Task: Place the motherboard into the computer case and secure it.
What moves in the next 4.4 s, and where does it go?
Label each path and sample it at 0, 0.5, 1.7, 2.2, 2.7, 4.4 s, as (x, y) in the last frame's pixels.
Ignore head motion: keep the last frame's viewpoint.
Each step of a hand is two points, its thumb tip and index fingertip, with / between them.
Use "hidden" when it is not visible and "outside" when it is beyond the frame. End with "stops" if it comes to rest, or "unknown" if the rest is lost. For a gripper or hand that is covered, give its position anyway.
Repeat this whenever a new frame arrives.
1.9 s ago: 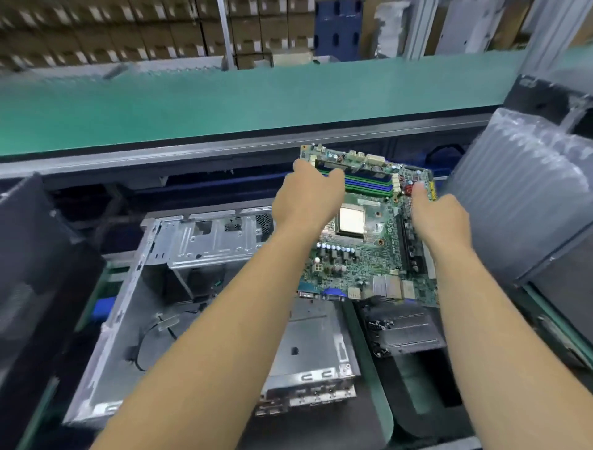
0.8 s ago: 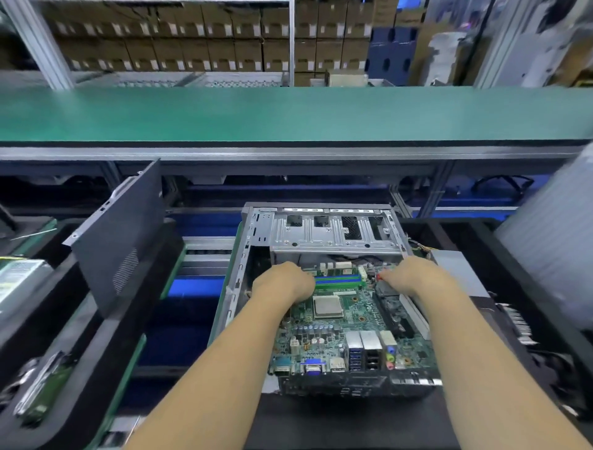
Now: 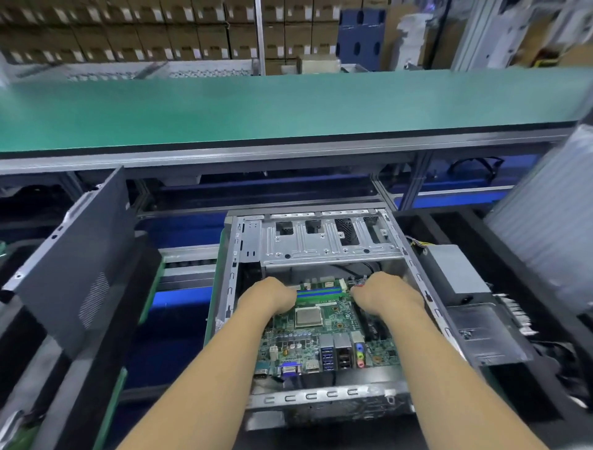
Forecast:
green motherboard: (326, 328) (341, 335) (340, 342) (335, 349) (340, 344) (339, 306)
left hand: (289, 291)/(277, 299) (302, 294)/(291, 304) (304, 305)/(286, 299) (303, 304)/(290, 303) (298, 302)/(282, 298) (271, 319)/(274, 321)
right hand: (361, 288)/(372, 296) (361, 286)/(376, 302) (308, 285)/(319, 292) (282, 281)/(287, 290) (305, 294)/(302, 281) (344, 344)/(343, 335)

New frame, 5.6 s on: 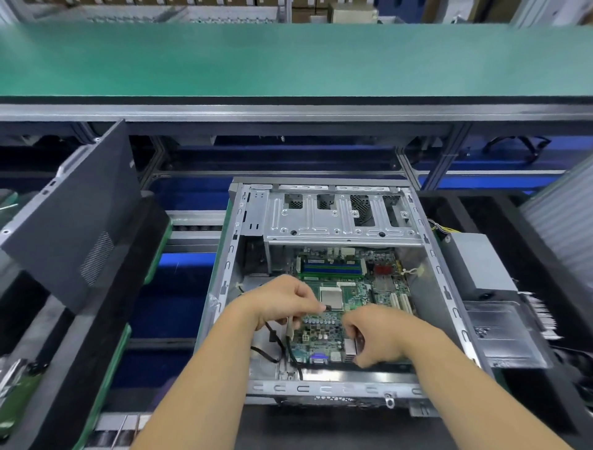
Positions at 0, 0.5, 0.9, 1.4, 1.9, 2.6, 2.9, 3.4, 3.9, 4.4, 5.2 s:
thick black cable with white tag: (289, 336) (289, 335) (298, 331) (294, 334) (298, 336) (296, 341) (296, 341) (298, 341) (293, 344) (297, 344) (301, 341)
left hand: (328, 310)/(310, 315) (310, 312)/(319, 317) (315, 317)/(320, 315) (308, 316)/(316, 314) (294, 299)/(300, 305) (295, 294)/(301, 300) (296, 295)/(302, 299) (298, 293)/(302, 298) stops
right hand: (364, 362)/(357, 342) (333, 364)/(341, 342) (323, 329)/(324, 329) (321, 345)/(321, 344) (320, 346)/(322, 348) (318, 348)/(323, 350) (320, 345)/(325, 347) (320, 346)/(326, 348) (315, 343)/(324, 345) (320, 346)/(326, 346) (319, 346)/(327, 348)

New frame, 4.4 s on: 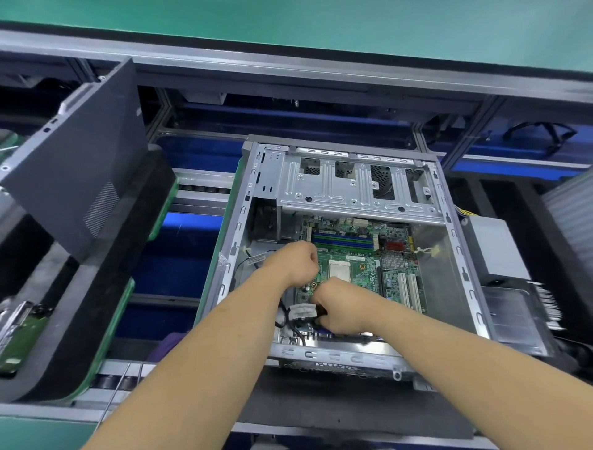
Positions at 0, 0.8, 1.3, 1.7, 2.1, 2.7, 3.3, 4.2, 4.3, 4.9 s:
thick black cable with white tag: (302, 311) (305, 311) (297, 312) (298, 313) (299, 313) (294, 314) (299, 317) (325, 301) stops
left hand: (308, 265)/(313, 270) (309, 265)/(314, 271) (308, 265)/(312, 270) (308, 265)/(313, 270) (308, 263)/(314, 268) (308, 264)/(313, 268) (307, 267)/(310, 273) (312, 257)/(306, 242) (311, 255)/(302, 235) (317, 255)/(308, 236)
right hand: (325, 315)/(332, 316) (324, 315)/(333, 318) (322, 313)/(328, 313) (324, 316)/(335, 315) (324, 315)/(335, 315) (323, 317)/(332, 316) (321, 320)/(327, 317) (404, 281)/(402, 267) (406, 280)/(401, 268) (337, 320)/(360, 317)

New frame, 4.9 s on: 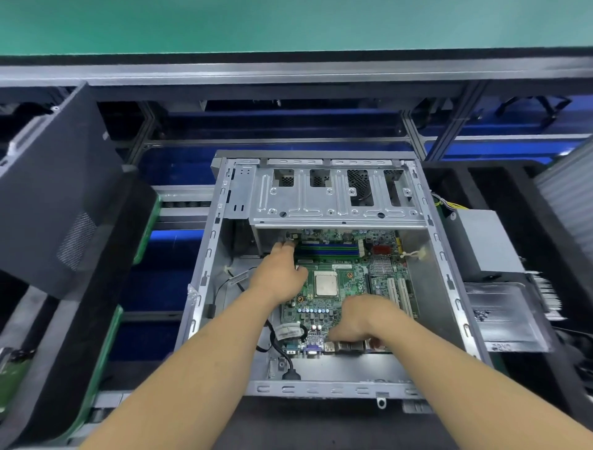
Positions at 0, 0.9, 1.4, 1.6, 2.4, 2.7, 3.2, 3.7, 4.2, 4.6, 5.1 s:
green motherboard: (345, 291) (340, 301) (341, 300) (341, 305) (343, 315) stops
left hand: (300, 268)/(291, 247) (302, 270)/(292, 247) (302, 269)/(289, 248) (301, 272)/(291, 252) (303, 275)/(299, 264) (305, 275)/(299, 259) (304, 274)/(309, 262) (308, 279)/(298, 263) (305, 275)/(298, 264) (305, 273)/(300, 261) (306, 271)/(301, 256)
right hand: (324, 335)/(349, 328) (313, 353)/(343, 345) (321, 356)/(344, 340) (324, 365)/(350, 352) (330, 357)/(360, 360) (347, 350)/(357, 355) (366, 269)/(374, 294) (410, 221)/(410, 252) (366, 271)/(376, 292) (367, 261)/(384, 261) (361, 234)/(377, 242)

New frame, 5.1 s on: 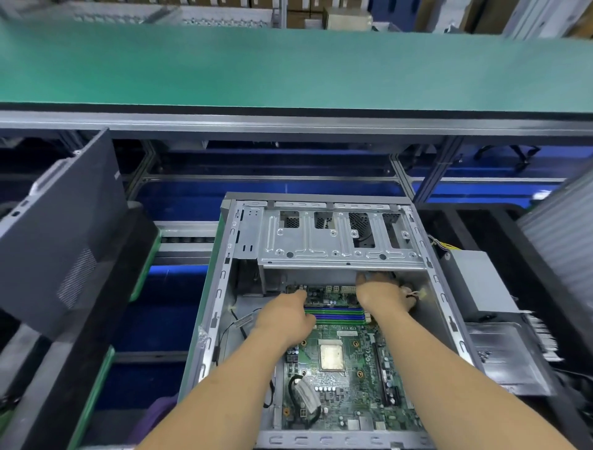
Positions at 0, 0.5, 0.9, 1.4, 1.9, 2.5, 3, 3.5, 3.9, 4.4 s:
black cable with yellow plug: hidden hidden hidden hidden (354, 276) (357, 279) (372, 279) stops
left hand: (309, 311)/(303, 295) (313, 310)/(303, 298) (312, 306)/(303, 304) (310, 299)/(301, 306) (312, 311)/(302, 307) (308, 312)/(300, 299) (297, 312)/(302, 301) (304, 313)/(304, 301) (309, 316)/(305, 302) (338, 303)/(342, 298)
right hand: (362, 273)/(376, 281) (373, 281)/(374, 285) (378, 264)/(371, 262) (384, 259)/(381, 255) (369, 269)/(382, 261) (358, 299)/(360, 280) (343, 322)/(343, 299) (358, 319)/(349, 305) (359, 321)/(349, 309) (399, 262)/(401, 276)

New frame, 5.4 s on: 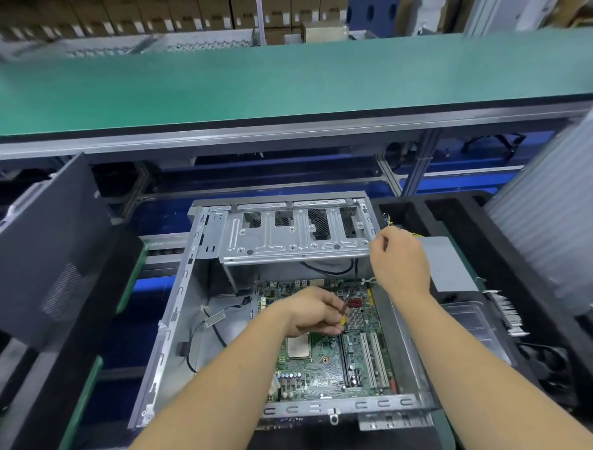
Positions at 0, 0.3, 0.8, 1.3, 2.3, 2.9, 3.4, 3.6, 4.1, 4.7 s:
black cable with yellow plug: (345, 278) (345, 272) (344, 271) (344, 271) (344, 271) (346, 267) (349, 269) (341, 269) (349, 274) (357, 280)
thin black wire with small label: (214, 319) (214, 319) (214, 319) (257, 286) hidden hidden hidden hidden hidden hidden
left hand: (338, 321)/(345, 316) (357, 314)/(360, 307) (292, 289)/(285, 298) (256, 290)/(253, 293) (371, 315)/(374, 313) (360, 291)/(364, 289) (344, 293)/(362, 282) (352, 293)/(366, 285) (353, 281)/(365, 275) (359, 289)/(355, 288)
right hand: (383, 237)/(380, 247) (383, 236)/(381, 246) (383, 238)/(385, 251) (380, 237)/(382, 250) (381, 237)/(380, 245) (396, 263)/(386, 260) (390, 269)/(381, 267) (389, 234)/(379, 237) (379, 227)/(374, 233) (385, 230)/(379, 237)

